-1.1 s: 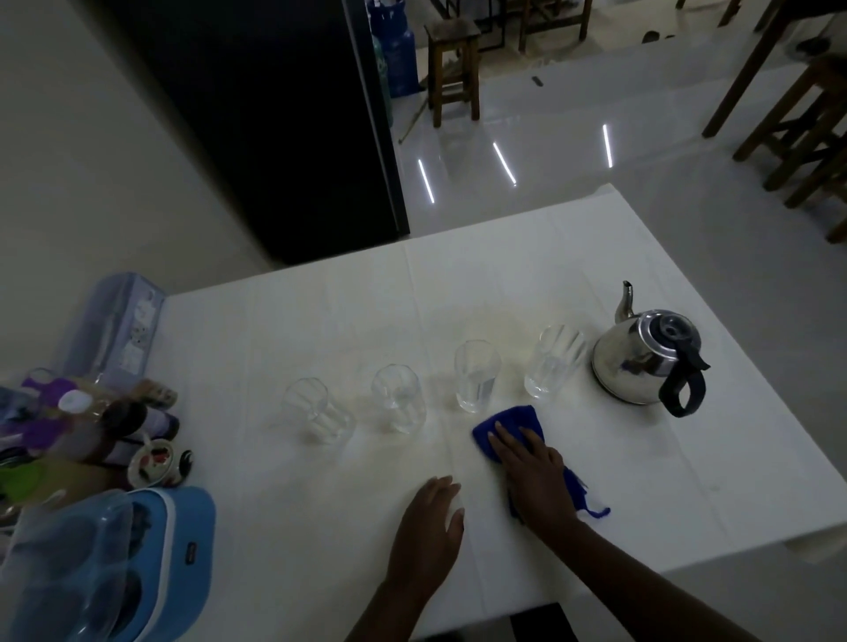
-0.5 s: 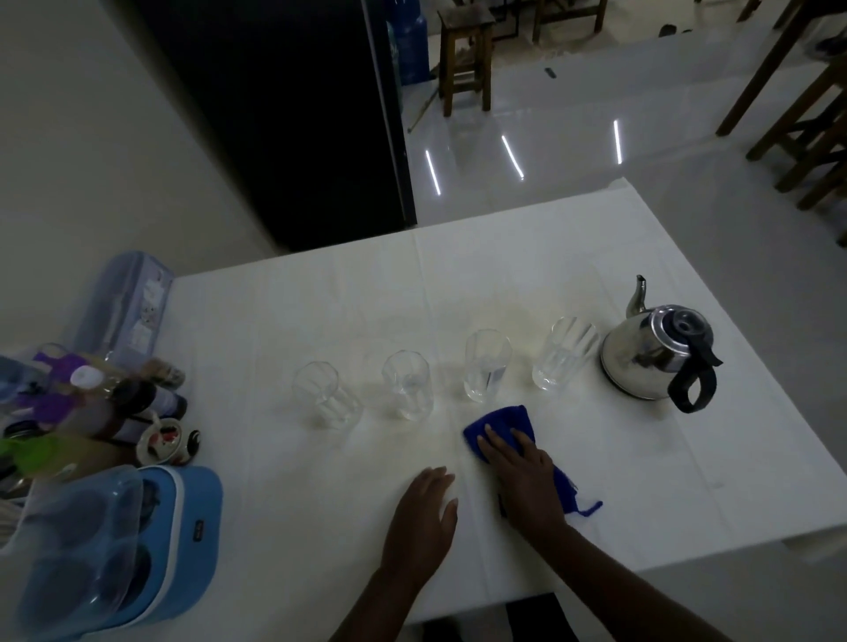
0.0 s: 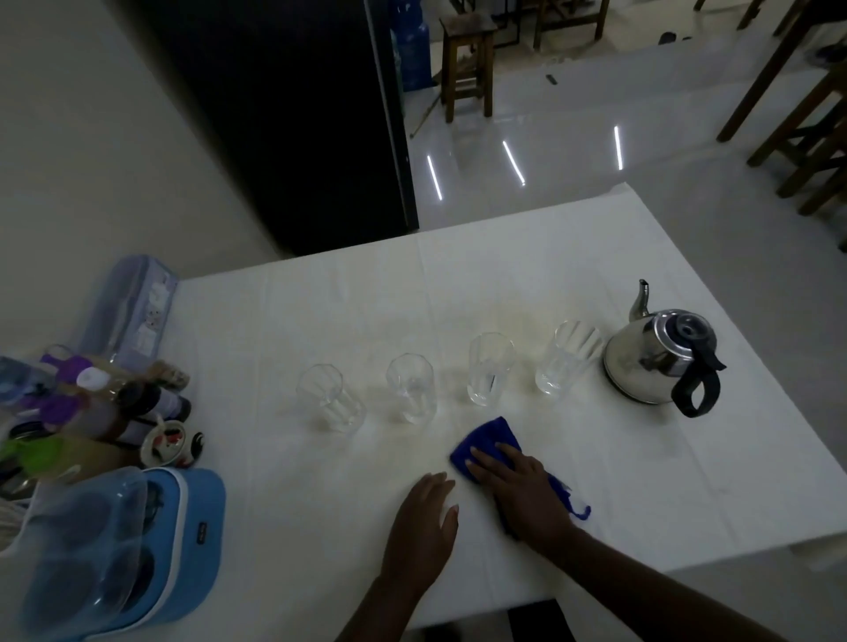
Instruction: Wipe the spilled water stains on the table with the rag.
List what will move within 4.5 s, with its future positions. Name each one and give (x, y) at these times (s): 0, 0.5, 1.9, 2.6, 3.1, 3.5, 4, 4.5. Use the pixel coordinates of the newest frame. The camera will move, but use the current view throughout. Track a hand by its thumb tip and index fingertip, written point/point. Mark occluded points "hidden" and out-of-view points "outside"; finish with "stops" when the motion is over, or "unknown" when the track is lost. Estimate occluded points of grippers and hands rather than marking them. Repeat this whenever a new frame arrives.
blue rag: (507, 469) (488, 465) (384, 469) (371, 512) (403, 492) (460, 470) (467, 480) (578, 458)
left hand: (455, 505)/(452, 481) (422, 508)/(419, 484) (323, 548)/(320, 525) (313, 541)/(305, 515) (328, 528)/(322, 501) (343, 544)/(338, 516) (384, 518)/(381, 493) (430, 504)/(429, 479)
right hand: (495, 508)/(468, 459) (482, 499)/(454, 450) (372, 504)/(348, 445) (368, 572)/(326, 523) (401, 526)/(365, 484) (457, 484)/(444, 443) (460, 527)/(437, 471) (566, 466)/(558, 425)

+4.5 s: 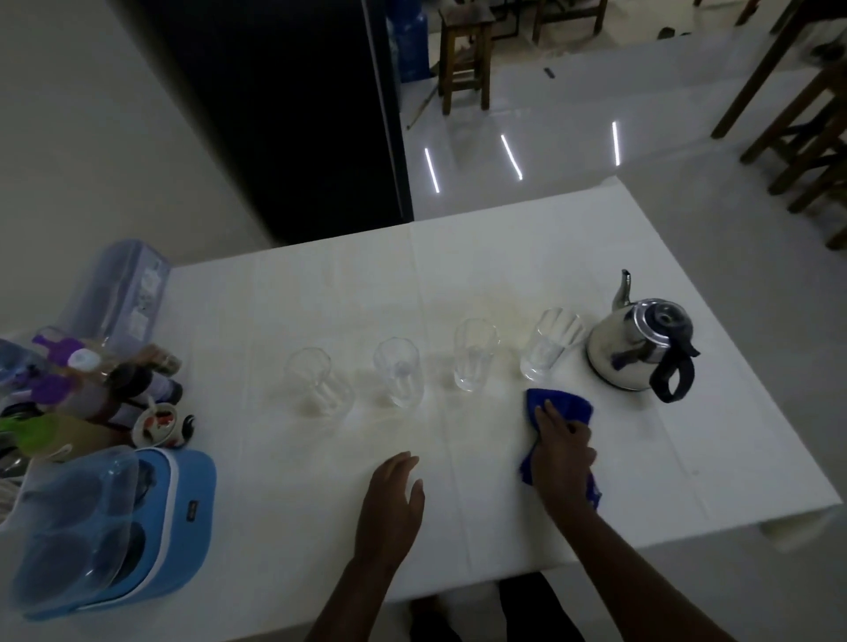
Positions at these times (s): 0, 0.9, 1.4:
blue rag: (560, 441) (602, 432) (602, 436)
left hand: (416, 483)/(415, 460) (511, 444)/(511, 422) (523, 438)/(521, 412)
right hand: (549, 449)/(542, 410) (588, 452)/(572, 416) (588, 455)/(579, 423)

